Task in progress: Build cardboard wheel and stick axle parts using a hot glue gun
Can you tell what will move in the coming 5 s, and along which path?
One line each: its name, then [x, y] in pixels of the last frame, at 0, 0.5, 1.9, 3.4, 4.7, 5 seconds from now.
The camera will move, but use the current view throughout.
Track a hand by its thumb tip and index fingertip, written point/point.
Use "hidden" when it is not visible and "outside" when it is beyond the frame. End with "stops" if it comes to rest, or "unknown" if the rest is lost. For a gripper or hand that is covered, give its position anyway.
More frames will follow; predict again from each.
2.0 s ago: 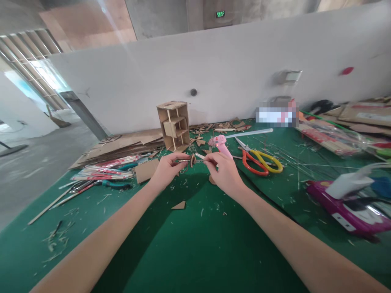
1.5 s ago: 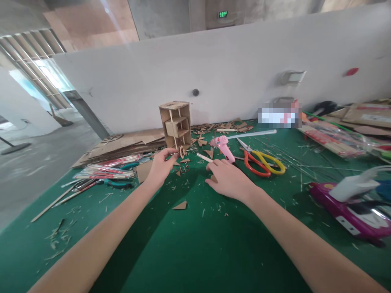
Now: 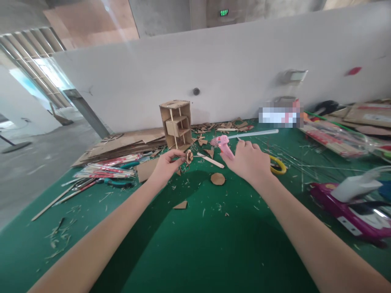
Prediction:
cardboard wheel on stick axle: [189, 156] [187, 156] [187, 158] [182, 155] [181, 148] [183, 149]
pink hot glue gun: [224, 145] [230, 139] [218, 152] [219, 153] [216, 152] [215, 153]
left hand: [187, 158]/[185, 158] [184, 157]/[184, 156] [186, 159]/[184, 158] [182, 159]/[180, 155] [183, 153]/[176, 153] [183, 154]/[177, 153]
right hand: [223, 153]/[235, 149] [221, 149]/[222, 150] [211, 162]/[216, 168] [211, 161]/[219, 169] [207, 160]/[214, 166] [206, 160]/[210, 164]

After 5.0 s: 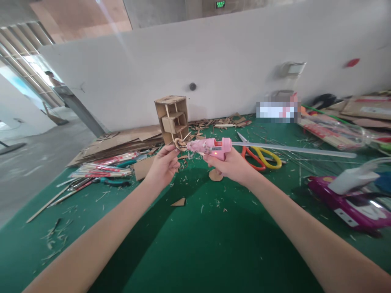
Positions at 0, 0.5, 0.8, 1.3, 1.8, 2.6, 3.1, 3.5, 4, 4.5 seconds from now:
cardboard wheel on stick axle: [180, 145] [182, 146] [182, 148] [183, 151] [180, 149] [175, 150] [172, 152] [171, 152] [170, 150] [173, 145]
pink hot glue gun: [212, 148] [211, 148] [210, 148] [212, 148] [213, 151] [223, 139] [214, 147] [211, 151] [209, 153] [208, 154]
left hand: [180, 150]/[173, 149] [180, 150]/[176, 149] [180, 150]/[177, 150] [179, 152]/[177, 151] [176, 151]/[175, 150] [171, 152]/[169, 149] [168, 152]/[165, 150] [168, 153]/[165, 151] [167, 151]/[163, 150] [171, 147]/[166, 147]
right hand: [203, 156]/[208, 160] [203, 156]/[205, 159] [203, 156]/[208, 164] [203, 153]/[211, 165] [209, 148]/[212, 158] [218, 139]/[216, 150] [207, 154]/[208, 157] [205, 160]/[210, 166] [202, 164]/[204, 167] [202, 164]/[200, 164]

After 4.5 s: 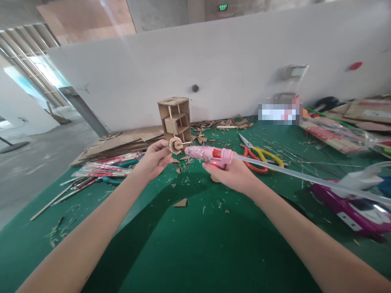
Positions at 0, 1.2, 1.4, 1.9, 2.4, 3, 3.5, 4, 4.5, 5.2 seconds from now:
cardboard wheel on stick axle: [176, 146] [181, 148] [180, 148] [179, 147] [179, 142] [175, 142] [173, 150] [172, 154] [181, 160] [175, 145]
pink hot glue gun: [211, 155] [210, 149] [211, 148] [209, 150] [211, 150] [212, 149] [210, 152] [209, 152] [236, 133] [217, 148]
left hand: [174, 148]/[169, 148] [177, 151]/[175, 149] [177, 151]/[175, 149] [177, 148]/[175, 147] [177, 144]/[174, 144] [173, 147]/[171, 146] [171, 152]/[173, 151] [170, 154]/[174, 151] [180, 161]/[180, 159] [175, 149]/[174, 147]
right hand: [205, 166]/[202, 165] [202, 156]/[205, 165] [202, 155]/[206, 167] [201, 157]/[200, 161] [201, 158]/[201, 163] [202, 156]/[203, 158] [202, 159]/[202, 160] [201, 160]/[204, 164] [225, 135]/[221, 141] [206, 154]/[207, 158]

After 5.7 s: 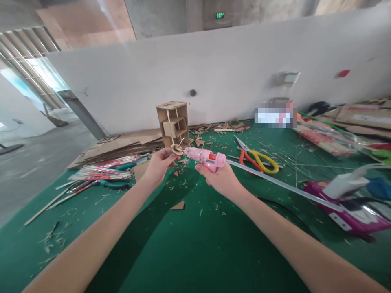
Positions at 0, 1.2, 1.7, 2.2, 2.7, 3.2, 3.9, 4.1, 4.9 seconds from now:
cardboard wheel on stick axle: [177, 150] [166, 143] [181, 151] [185, 154] [192, 160] [195, 160] [192, 170] [191, 175] [200, 179]
pink hot glue gun: [206, 158] hidden [222, 147] stops
round cardboard disc: [215, 179] [215, 179] [215, 179] [213, 166] [212, 152] [211, 155] [204, 172] [199, 181] [200, 190]
left hand: [180, 154]/[178, 153] [171, 147]/[168, 145] [186, 155]/[185, 152] [188, 158]/[189, 157] [191, 163]/[190, 166] [192, 164]/[191, 166] [188, 174]/[185, 178] [184, 178]/[180, 183] [197, 174]/[200, 181]

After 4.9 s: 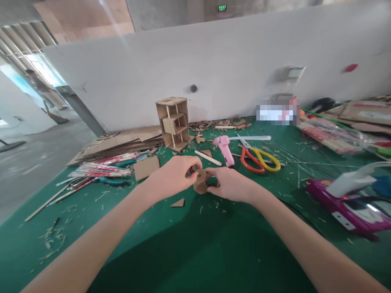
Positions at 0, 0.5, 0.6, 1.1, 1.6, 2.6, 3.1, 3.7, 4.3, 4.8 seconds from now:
left hand: [197, 172]/[200, 179] [197, 169]/[201, 175] [197, 169]/[204, 173] [196, 169]/[199, 171] [193, 166]/[193, 173] [194, 171]/[190, 177] [195, 171]/[190, 177] [196, 169]/[192, 180] [198, 167]/[201, 172] [198, 166]/[203, 171]
right hand: [211, 189]/[202, 181] [203, 185]/[205, 186] [202, 186]/[204, 188] [198, 190]/[205, 190] [202, 187]/[201, 189] [205, 174]/[198, 174] [201, 175]/[197, 176] [197, 176]/[196, 178] [195, 171]/[197, 173] [195, 170]/[197, 171]

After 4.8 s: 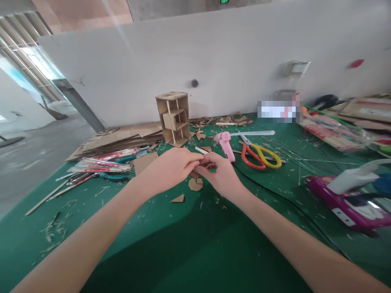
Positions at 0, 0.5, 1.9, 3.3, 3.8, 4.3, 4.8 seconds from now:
cardboard wheel on stick axle: [195, 173] [195, 174] [190, 159] [195, 163] [194, 162] [193, 160] [192, 160]
round cardboard disc: [195, 185] [195, 185] [196, 173] [206, 152] stops
left hand: [199, 161]/[204, 166] [198, 161]/[203, 169] [188, 150]/[189, 153] [195, 166]/[194, 174] [194, 164]/[192, 173] [190, 164]/[191, 169] [191, 159]/[192, 166]
right hand: [195, 165]/[197, 167] [196, 166]/[198, 168] [196, 180]/[198, 161] [207, 162]/[202, 149] [206, 163]/[202, 149] [206, 162]/[202, 147] [207, 156]/[204, 150]

